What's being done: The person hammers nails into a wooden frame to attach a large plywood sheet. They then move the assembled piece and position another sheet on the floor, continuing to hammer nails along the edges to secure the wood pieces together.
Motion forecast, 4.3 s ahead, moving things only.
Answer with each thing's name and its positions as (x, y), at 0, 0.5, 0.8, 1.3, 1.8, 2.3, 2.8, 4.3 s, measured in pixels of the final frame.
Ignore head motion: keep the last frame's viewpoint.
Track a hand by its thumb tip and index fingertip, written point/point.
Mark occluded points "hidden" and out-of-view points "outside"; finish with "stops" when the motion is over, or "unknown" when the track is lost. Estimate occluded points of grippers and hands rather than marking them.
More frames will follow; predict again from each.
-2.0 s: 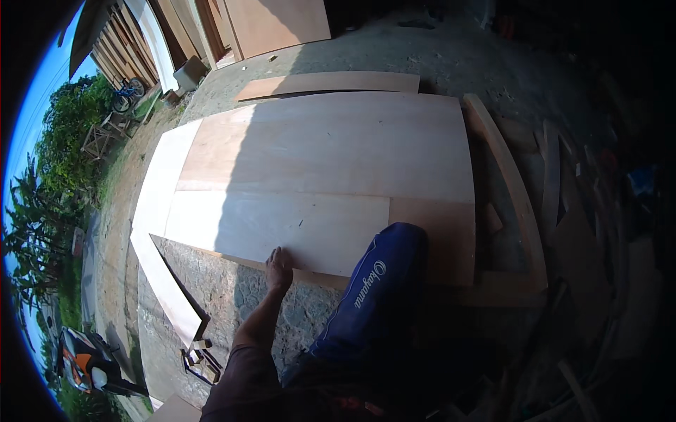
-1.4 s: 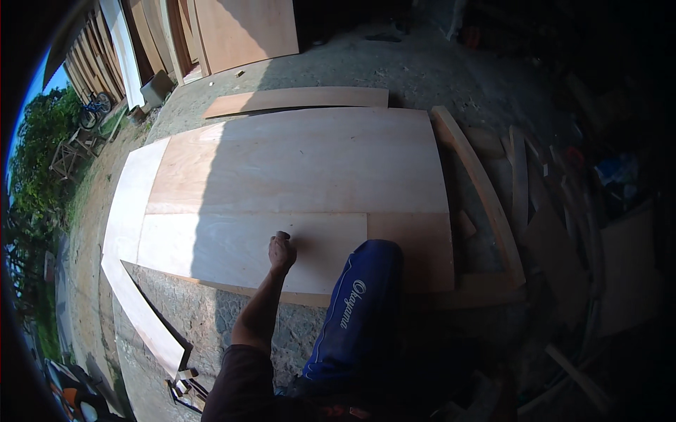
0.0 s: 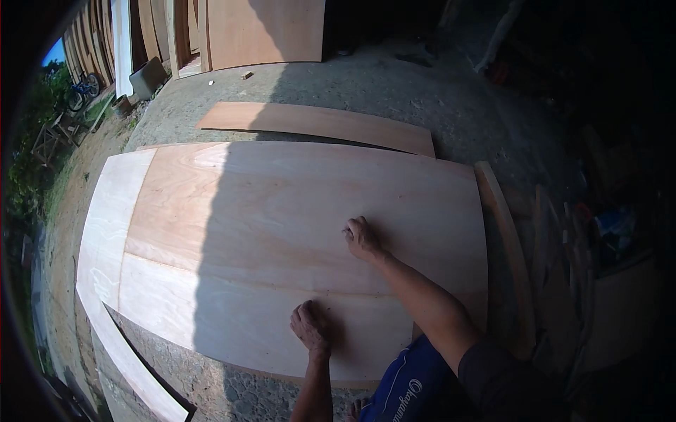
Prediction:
large plywood-covered door panel: (285, 251) (285, 251) (285, 251) (285, 251) (285, 251) (285, 251) (275, 251) (297, 290)
left hand: (316, 312)/(309, 302) (400, 319)/(398, 310) (485, 382)/(495, 365) (462, 397)/(470, 376) (456, 392)/(456, 380) (319, 369)/(308, 357) (288, 363)/(290, 358) (237, 398)/(203, 380)
right hand: (348, 234)/(350, 231) (484, 348)/(483, 342) (497, 370)/(491, 361) (486, 382)/(484, 379) (471, 400)/(471, 397) (443, 384)/(445, 376) (468, 314)/(466, 308) (527, 361)/(526, 342)

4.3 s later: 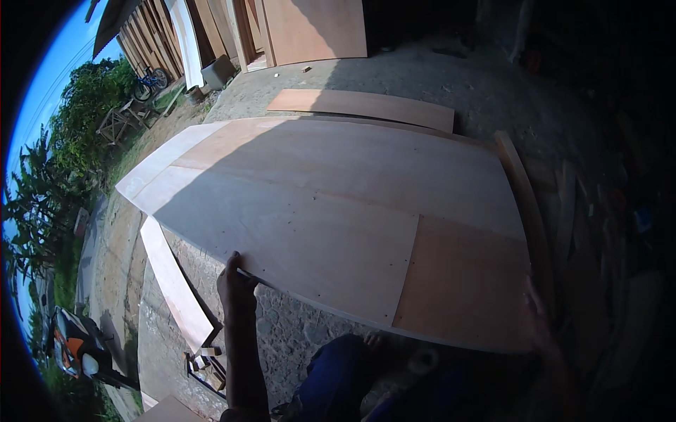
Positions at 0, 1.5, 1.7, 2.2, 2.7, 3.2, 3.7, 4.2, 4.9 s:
large plywood-covered door panel: (327, 211) (272, 146) (272, 152) (261, 153) (259, 121) (275, 117) (288, 159) (327, 173) (347, 200)
left hand: (257, 272)/(237, 252) (233, 95)/(218, 114) (222, 101)/(211, 122) (192, 127)/(192, 155) (209, 66)/(216, 95) (178, 63)/(195, 39) (170, 74)/(185, 57) (172, 87)/(176, 87) (117, 102)/(129, 93)
right hand: (527, 300)/(526, 280) (511, 176)/(505, 142) (415, 191)/(406, 132) (409, 241)/(393, 192) (465, 137)/(449, 108) (421, 49)/(417, 33) (237, 68)/(251, 51) (233, 87)/(246, 77) (195, 44)/(212, 35)

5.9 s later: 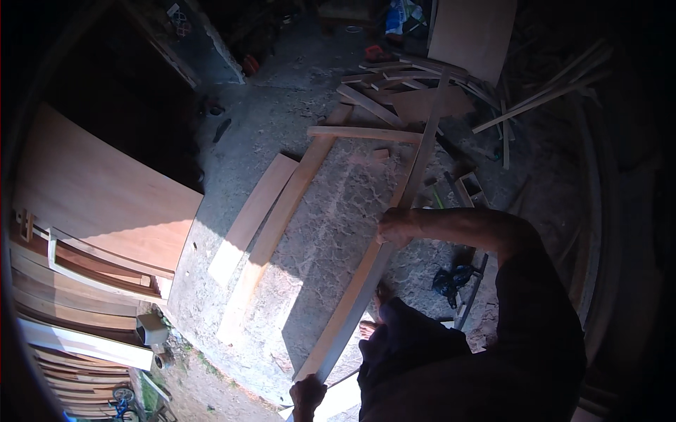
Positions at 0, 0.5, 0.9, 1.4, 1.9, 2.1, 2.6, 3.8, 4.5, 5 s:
large plywood-covered door panel: (378, 253) (367, 291) (325, 368) (318, 350) (356, 309) (355, 301) (339, 338) outside outside (290, 409)
left hand: (327, 387)/(313, 383) (323, 377)/(322, 378) (327, 364)/(322, 360) (307, 407)/(274, 407) (316, 400)/(302, 400) (318, 391)/(304, 391) (322, 387)/(306, 385) outside outside outside
right hand: (401, 238)/(391, 239) (409, 233)/(396, 232) (367, 328)/(330, 321) (326, 342)/(313, 338) (347, 341)/(336, 338) (350, 330)/(340, 325) (348, 341)/(331, 335) outside outside outside

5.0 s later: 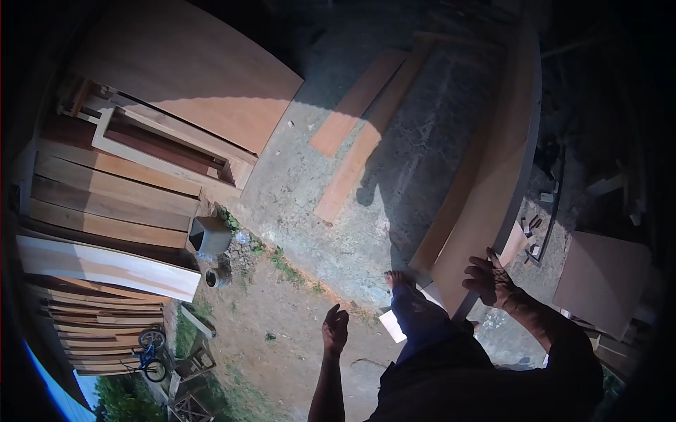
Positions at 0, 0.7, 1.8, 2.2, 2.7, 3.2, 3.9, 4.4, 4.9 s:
large plywood-covered door panel: (496, 190) (496, 181) (521, 102) (527, 95) (523, 107) (518, 106) (521, 84) (511, 92) (486, 79)
left hand: (344, 315)/(340, 307) (291, 267)/(288, 265) (352, 94)/(349, 98) (370, 25)/(367, 27) (409, 24)/(407, 28) (423, 1)/(420, 4) outside outside outside
right hand: (478, 286)/(468, 284) (478, 251)/(499, 220) (535, 95)/(557, 83) (541, 70)/(560, 64) (534, 67)/(545, 70) (536, 63)/(546, 66) (530, 25)/(542, 27) (511, 22)/(520, 23) (482, 12)/(488, 13)

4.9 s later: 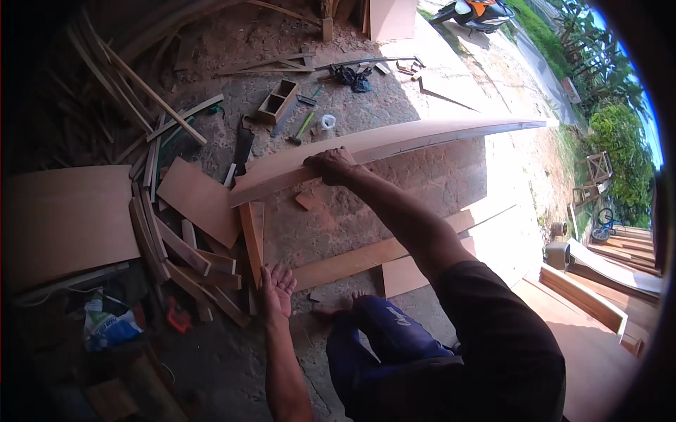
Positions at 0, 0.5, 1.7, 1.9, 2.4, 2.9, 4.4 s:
large plywood-covered door panel: (386, 146) (385, 192) (393, 190) stops
left hand: (262, 272)/(270, 266) (301, 270)/(312, 260) (315, 325)/(304, 326) (293, 352)/(287, 352) (316, 377)/(314, 375) (279, 326)/(283, 324) (267, 80)/(263, 91)
right hand: (325, 173)/(310, 165) (339, 264)/(329, 254) (383, 335)/(381, 325) (392, 330)/(391, 320) (425, 297)/(423, 290) (396, 261)/(393, 252) (418, 161)/(420, 171)

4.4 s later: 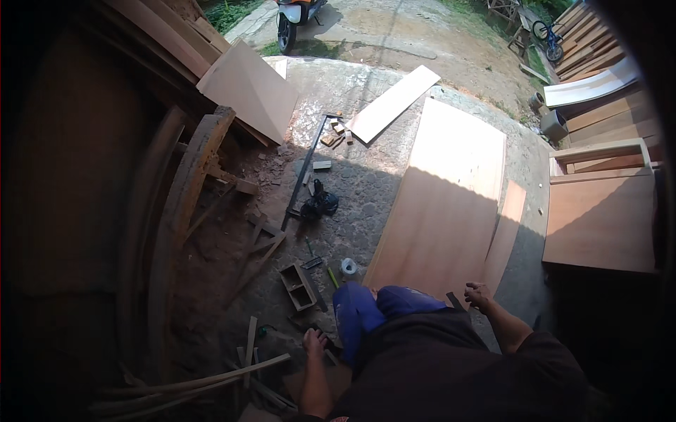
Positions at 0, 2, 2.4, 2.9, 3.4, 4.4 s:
small white plastic nail container: (349, 268) hidden hidden hidden hidden (380, 287)
left hand: (308, 328)/(310, 328) (393, 251)/(404, 249) unknown
right hand: (465, 291)/(467, 285) (345, 257)/(346, 257) (338, 264)/(339, 265) (335, 271)/(335, 271) (337, 275)/(337, 274) (383, 289)/(382, 289)

